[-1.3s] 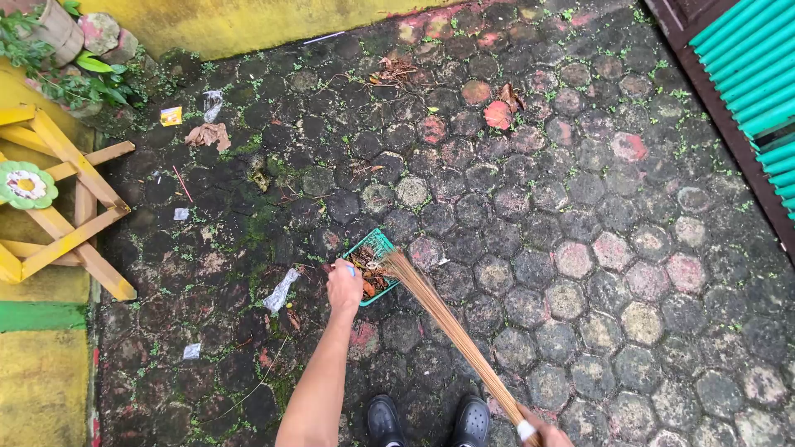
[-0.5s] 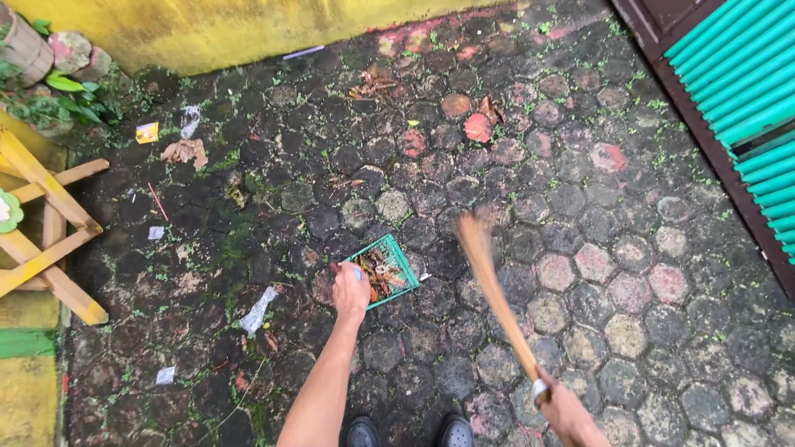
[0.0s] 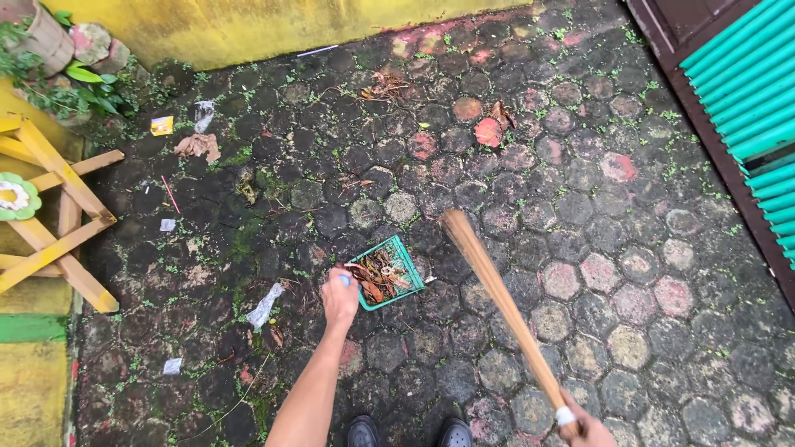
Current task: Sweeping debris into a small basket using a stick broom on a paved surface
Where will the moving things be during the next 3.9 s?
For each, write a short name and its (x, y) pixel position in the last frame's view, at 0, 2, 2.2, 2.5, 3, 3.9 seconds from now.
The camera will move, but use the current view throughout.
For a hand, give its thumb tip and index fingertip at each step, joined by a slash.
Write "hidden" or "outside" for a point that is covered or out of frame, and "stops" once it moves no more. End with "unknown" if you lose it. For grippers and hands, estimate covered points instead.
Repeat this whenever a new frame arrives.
stick broom: (512, 317) (438, 379) (458, 348) (476, 329) (421, 363) (427, 344)
green basket dustpan with blue handle: (385, 273) (321, 334) (321, 333) (307, 315) stops
left hand: (351, 281)/(349, 278) (293, 351)/(286, 341) (282, 347)/(278, 339) (277, 328)/(274, 324) (288, 325)/(282, 316) (286, 332)/(275, 327)
right hand: (557, 431)/(565, 393) outside outside/(510, 418) (496, 403)/(501, 369) (476, 446)/(483, 424) (485, 433)/(479, 392)

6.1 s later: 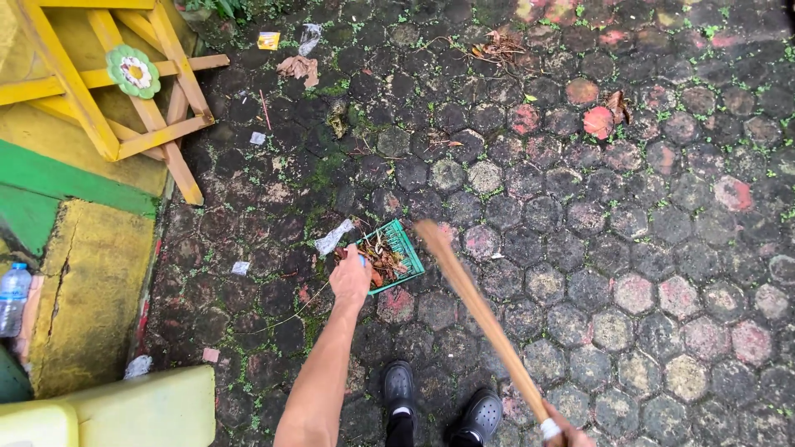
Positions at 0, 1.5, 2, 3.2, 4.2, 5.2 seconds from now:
stick broom: (487, 325) (497, 270) (443, 346) (480, 321) (491, 315) (479, 306)
green basket dustpan with blue handle: (385, 257) (339, 295) (333, 304) (352, 329) (424, 242) (428, 231)
left hand: (367, 264)/(359, 258) (308, 315)/(297, 317) (320, 317)/(307, 319) (308, 383)/(306, 392) (451, 349)/(446, 355) (459, 341)/(461, 340)
right hand: (541, 438)/(548, 401) (530, 331)/(526, 300) (538, 425)/(525, 397) (532, 383)/(519, 340) (527, 385)/(520, 343) (517, 384)/(511, 340)

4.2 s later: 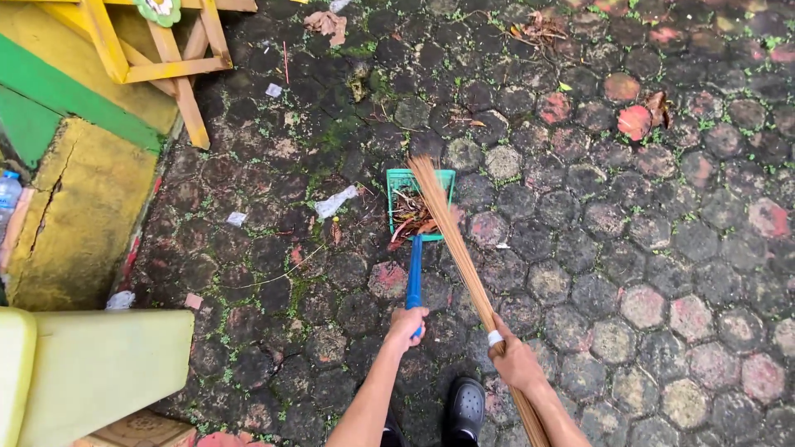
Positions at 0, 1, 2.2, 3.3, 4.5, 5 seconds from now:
stick broom: (472, 283) (463, 276) (463, 265) (453, 273) (423, 271) (336, 300)
green basket dustpan with blue handle: (419, 206) (424, 194) (439, 194) (433, 205) (385, 223) (301, 296)
left hand: (428, 313)/(422, 317) (437, 305)/(439, 304) (439, 321)/(434, 317) (434, 338)/(426, 334) (395, 357)/(386, 356) (336, 420)/(328, 427)
right hand: (495, 353)/(495, 314) (486, 354)/(488, 313) (485, 368)/(491, 327) (476, 390)/(483, 350) (472, 367)/(469, 326) (416, 362)/(396, 328)

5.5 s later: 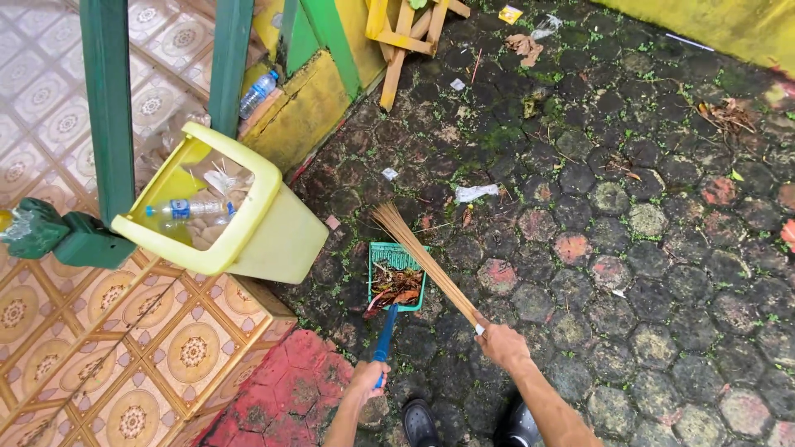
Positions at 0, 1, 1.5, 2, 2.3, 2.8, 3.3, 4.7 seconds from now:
stick broom: (432, 271) (489, 250) (532, 298) (540, 273) (519, 271) (505, 259) (526, 276) (563, 283)
green basket dustpan with blue handle: (397, 277) (416, 280) (423, 284) (416, 276) (421, 264) (420, 258) (424, 224) (454, 226)
left hand: (387, 372)/(386, 371) (385, 343)/(386, 342) (396, 326)/(383, 326) (397, 298)/(382, 302) (410, 300)/(398, 293) (375, 263)/(376, 258) (383, 241)/(383, 238) (430, 237)/(424, 232)
right hand: (477, 338)/(477, 311) (534, 326)/(534, 296) (597, 388)/(590, 359) (581, 346)/(579, 320) (546, 344)/(548, 322) (527, 350)/(531, 315) (551, 353)/(549, 350) (575, 368)/(587, 355)

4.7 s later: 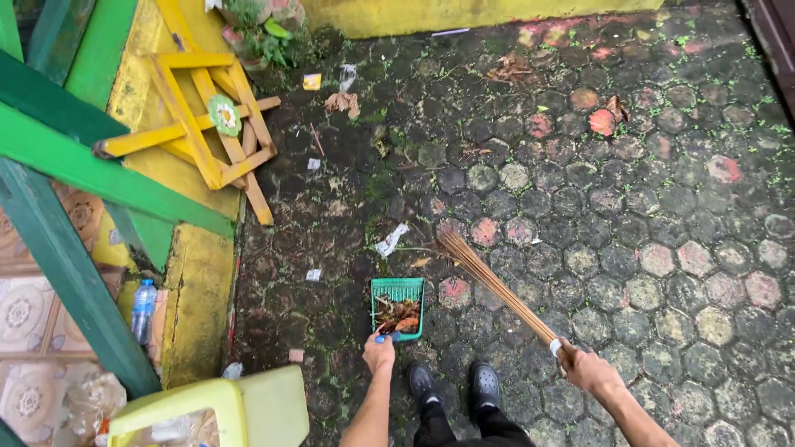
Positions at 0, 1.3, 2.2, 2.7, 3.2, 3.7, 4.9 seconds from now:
stick broom: (507, 296) (465, 293) (515, 279) (500, 296) (475, 293) (479, 300) (491, 363)
green basket dustpan with blue handle: (397, 309) (360, 277) (376, 273) (374, 271) (364, 262) (365, 271) (377, 279)
long crumpled white plastic wrapper: (391, 240) (401, 249) (478, 231) (473, 228) (457, 222) (454, 231) (455, 234)
long thin twig: (410, 250) hidden (448, 246) (438, 242) (423, 232) (420, 239) (437, 246)
left hand: (387, 335)/(378, 332) (348, 308)/(325, 285) (362, 313)/(338, 287) (366, 295)/(350, 270) (347, 284)/(340, 293) (349, 298)/(336, 308) (322, 265)/(318, 263)
right hand: (564, 356)/(562, 336) (527, 356)/(515, 344) (535, 338)/(539, 317) (505, 344)/(516, 323) (473, 348)/(491, 329) (480, 358)/(498, 341) (475, 404)/(495, 387)

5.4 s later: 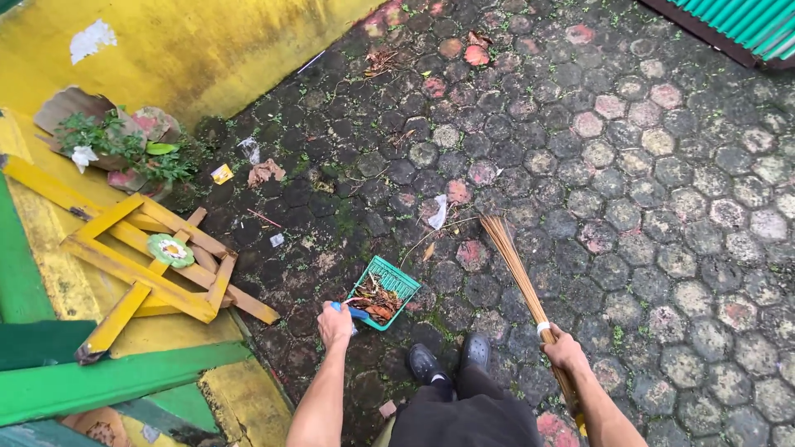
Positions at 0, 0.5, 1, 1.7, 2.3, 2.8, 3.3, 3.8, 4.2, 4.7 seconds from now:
stick broom: (534, 308) (540, 293) (508, 290) (543, 254) (507, 275) (521, 256) (513, 248) (499, 235) (463, 246) (448, 253)
green basket dustpan with blue handle: (381, 293) (387, 278) (391, 281) (404, 288) (399, 279) (386, 293) (386, 302) (368, 266) (359, 259) (345, 268)
long crumpled white plastic wrapper: (439, 212) (439, 212) (439, 212) (439, 212) (439, 212) (439, 212) (439, 212) (439, 212) (365, 230) (359, 239)
long thin twig: (435, 231) (435, 231) (435, 231) (435, 231) (435, 231) (435, 231) (435, 231) (435, 231) (389, 216) (387, 232)
left hand: (342, 304)/(336, 309) (326, 308)/(319, 311) (351, 300)/(346, 303) (363, 317)/(354, 317) (356, 323)/(348, 322) (355, 329)/(348, 331) (349, 326)/(343, 328) (340, 292)/(333, 297) (328, 275)/(322, 278) (328, 281)/(319, 284)
right hand: (545, 347)/(550, 322) (538, 326)/(544, 311) (527, 332)/(527, 308) (563, 286)/(564, 263) (519, 313)/(522, 317) (542, 297)/(540, 268) (533, 282)/(535, 258) (529, 271)/(528, 266) (532, 302)/(522, 274) (516, 304)/(498, 275)

